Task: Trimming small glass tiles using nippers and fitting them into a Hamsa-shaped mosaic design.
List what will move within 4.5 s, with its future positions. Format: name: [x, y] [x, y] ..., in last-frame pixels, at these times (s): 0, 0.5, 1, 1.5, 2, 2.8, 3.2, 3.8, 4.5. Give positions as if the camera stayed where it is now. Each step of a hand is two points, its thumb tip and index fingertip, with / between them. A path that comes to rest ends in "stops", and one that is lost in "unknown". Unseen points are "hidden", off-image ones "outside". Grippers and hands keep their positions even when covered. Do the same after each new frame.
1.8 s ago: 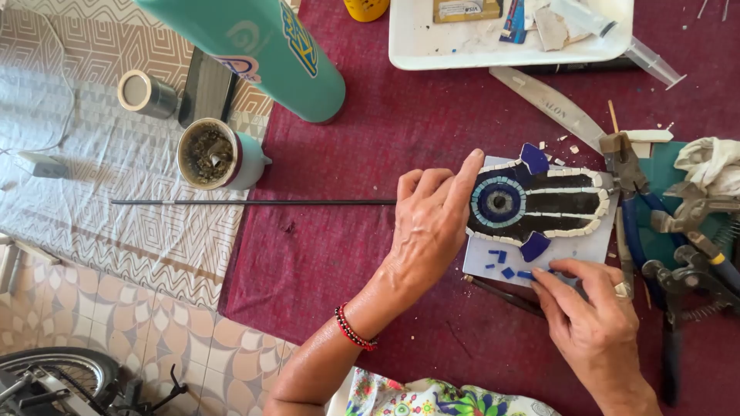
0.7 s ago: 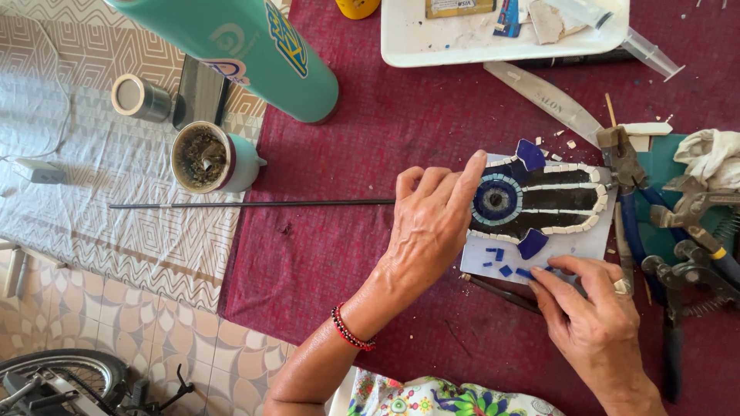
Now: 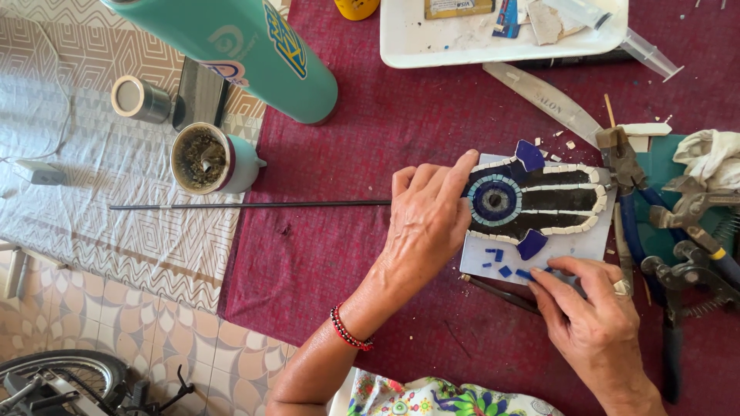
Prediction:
left hand: [458, 198]/[472, 155] [454, 199]/[480, 156] [449, 184]/[480, 159] [447, 198]/[458, 141] [447, 195]/[465, 143] [447, 202]/[449, 134] [447, 200]/[453, 130] [447, 194]/[455, 143] [447, 193]/[444, 147]
right hand: [534, 278]/[536, 270] [534, 278]/[536, 270] [528, 277]/[530, 267] [495, 191]/[485, 181] [506, 204]/[464, 189] [512, 194]/[473, 181] [515, 194]/[476, 186] stops

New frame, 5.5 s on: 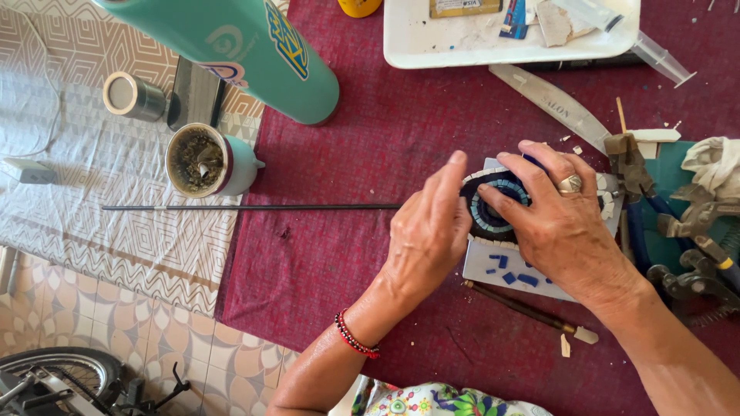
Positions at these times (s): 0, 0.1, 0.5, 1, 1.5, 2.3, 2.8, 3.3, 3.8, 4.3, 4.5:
tile nippers with navy and yellow handles: [706, 239] [706, 239] [706, 239] [706, 239] [706, 239] [706, 239] [706, 239] [713, 219] outside [736, 166] [717, 187]
left hand: [454, 197]/[456, 159] [443, 197]/[442, 152] [443, 200]/[448, 158] [446, 196]/[443, 154] [457, 198]/[465, 156] [490, 205]/[489, 206] [608, 243]/[625, 238] [629, 240]/[641, 236] [703, 292]/[718, 281] outside outside
right hand: [519, 198]/[486, 192] [522, 198]/[489, 192] [514, 193]/[492, 190] [527, 202]/[485, 195] [512, 199]/[484, 191] [657, 264]/[621, 244] [722, 284]/outside [690, 257]/[731, 187] outside [632, 333]/outside [618, 289]/[734, 171]

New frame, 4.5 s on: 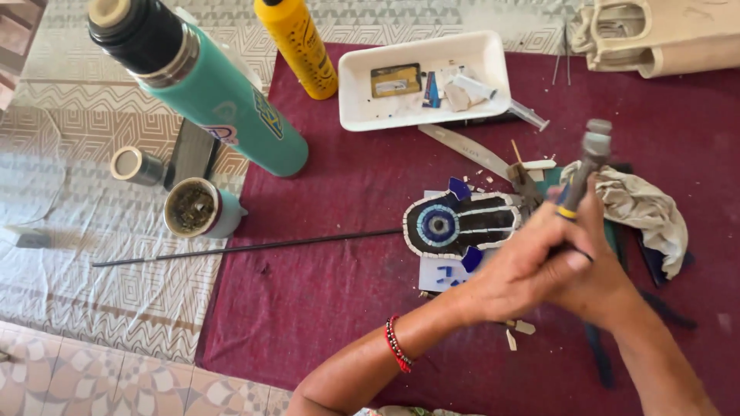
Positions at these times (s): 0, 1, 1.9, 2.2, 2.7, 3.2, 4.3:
tile nippers with navy and yellow handles: [576, 191] [545, 243] [546, 246] [548, 248] stops
left hand: [580, 259]/[588, 257] [453, 229]/[456, 219] [456, 235]/[459, 226] [458, 239]/[460, 231] [456, 240]/[461, 233] [456, 232]/[459, 224] [459, 235]/[462, 224]
right hand: [521, 267]/[571, 174] [556, 257]/[551, 222] [562, 264]/[549, 220] [564, 266]/[548, 224] [568, 266]/[546, 228] [571, 275]/[560, 213] [565, 270]/[552, 221]

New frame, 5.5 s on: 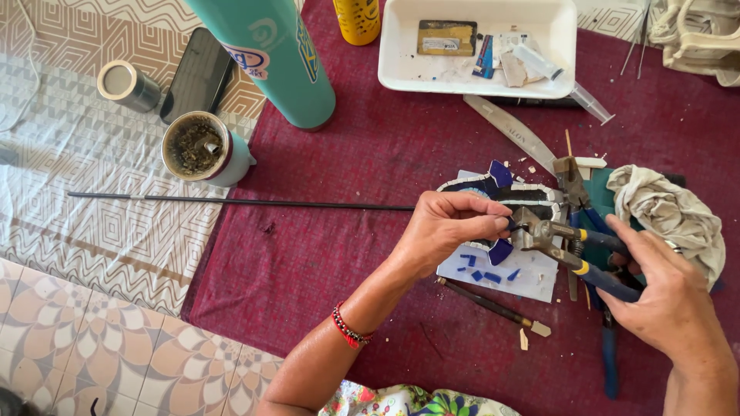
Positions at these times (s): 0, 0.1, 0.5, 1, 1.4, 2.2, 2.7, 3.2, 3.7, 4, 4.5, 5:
tile nippers with navy and yellow handles: [577, 248] [577, 249] [576, 249] [578, 254] [581, 255] [579, 253] [578, 255] [603, 242] [634, 212] [600, 240] [579, 248] [578, 250]
right hand: [599, 282]/[609, 217] [599, 282]/[610, 218] [601, 280]/[606, 219] [601, 277]/[600, 224] [605, 289]/[607, 227] [604, 283]/[609, 220] [604, 285]/[603, 225] [603, 274]/[628, 220] [618, 253]/[662, 223] [597, 280]/[621, 237] [582, 289]/[599, 240] [584, 289]/[599, 241]

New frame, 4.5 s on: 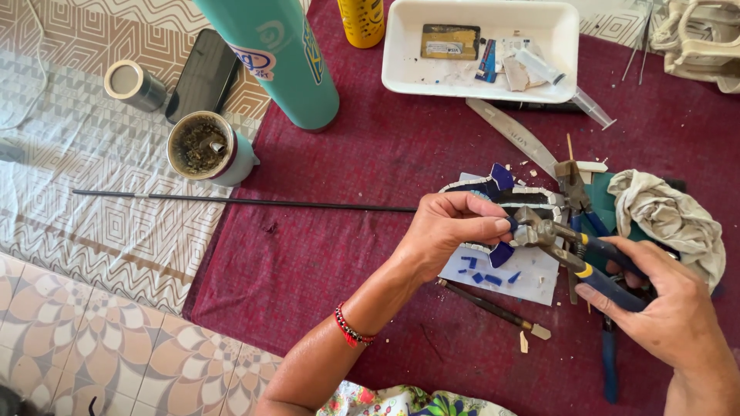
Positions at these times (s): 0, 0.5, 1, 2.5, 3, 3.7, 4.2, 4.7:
tile nippers with navy and yellow handles: [579, 252] [579, 253] [635, 213] [626, 215] stops
Hamsa mosaic on a black rod: [503, 201] [503, 201] [503, 201] [503, 201] [503, 201] [453, 175] [462, 183] [466, 180]
small dark blue glass tile: [512, 224] [513, 226] [518, 222] [452, 189] [447, 186] hidden hidden hidden
left hand: [505, 226]/[499, 220] [505, 226]/[498, 221] [509, 225]/[518, 218] [445, 190]/[453, 181] [447, 185]/[446, 185] [419, 195]/[422, 163] [423, 197]/[424, 167] [419, 192]/[430, 168]
right hand: [582, 292]/[599, 243] [584, 293]/[599, 245] [614, 255]/[672, 227] [598, 239]/[629, 214] [446, 196]/[447, 186] [442, 185]/[445, 186] [441, 192]/[441, 189] [452, 192]/[449, 191]

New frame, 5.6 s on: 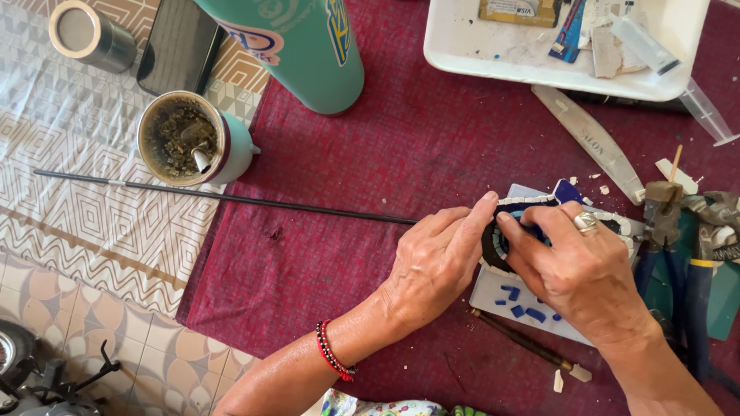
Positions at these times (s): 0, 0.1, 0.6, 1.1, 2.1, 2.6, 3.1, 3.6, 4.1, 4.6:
Hamsa mosaic on a black rod: [548, 237] [548, 237] [548, 238] [548, 238] [548, 238] [549, 240] [549, 241] [553, 238] [559, 244] [565, 247]
left hand: [469, 225]/[490, 196] [469, 224]/[490, 195] [451, 213]/[458, 176] [466, 219]/[473, 184] [477, 225]/[500, 199] [455, 224]/[466, 177] [456, 223]/[469, 175] [486, 223]/[503, 182] [489, 230]/[528, 186] [480, 222]/[524, 191]
right hand: [511, 232]/[503, 216] [512, 229]/[504, 216] [520, 230]/[513, 231] [512, 226]/[512, 231] [526, 222]/[498, 216] [553, 218]/[533, 210] [523, 221]/[512, 208] [557, 216]/[542, 211] [561, 215]/[559, 222] [566, 219]/[566, 226]

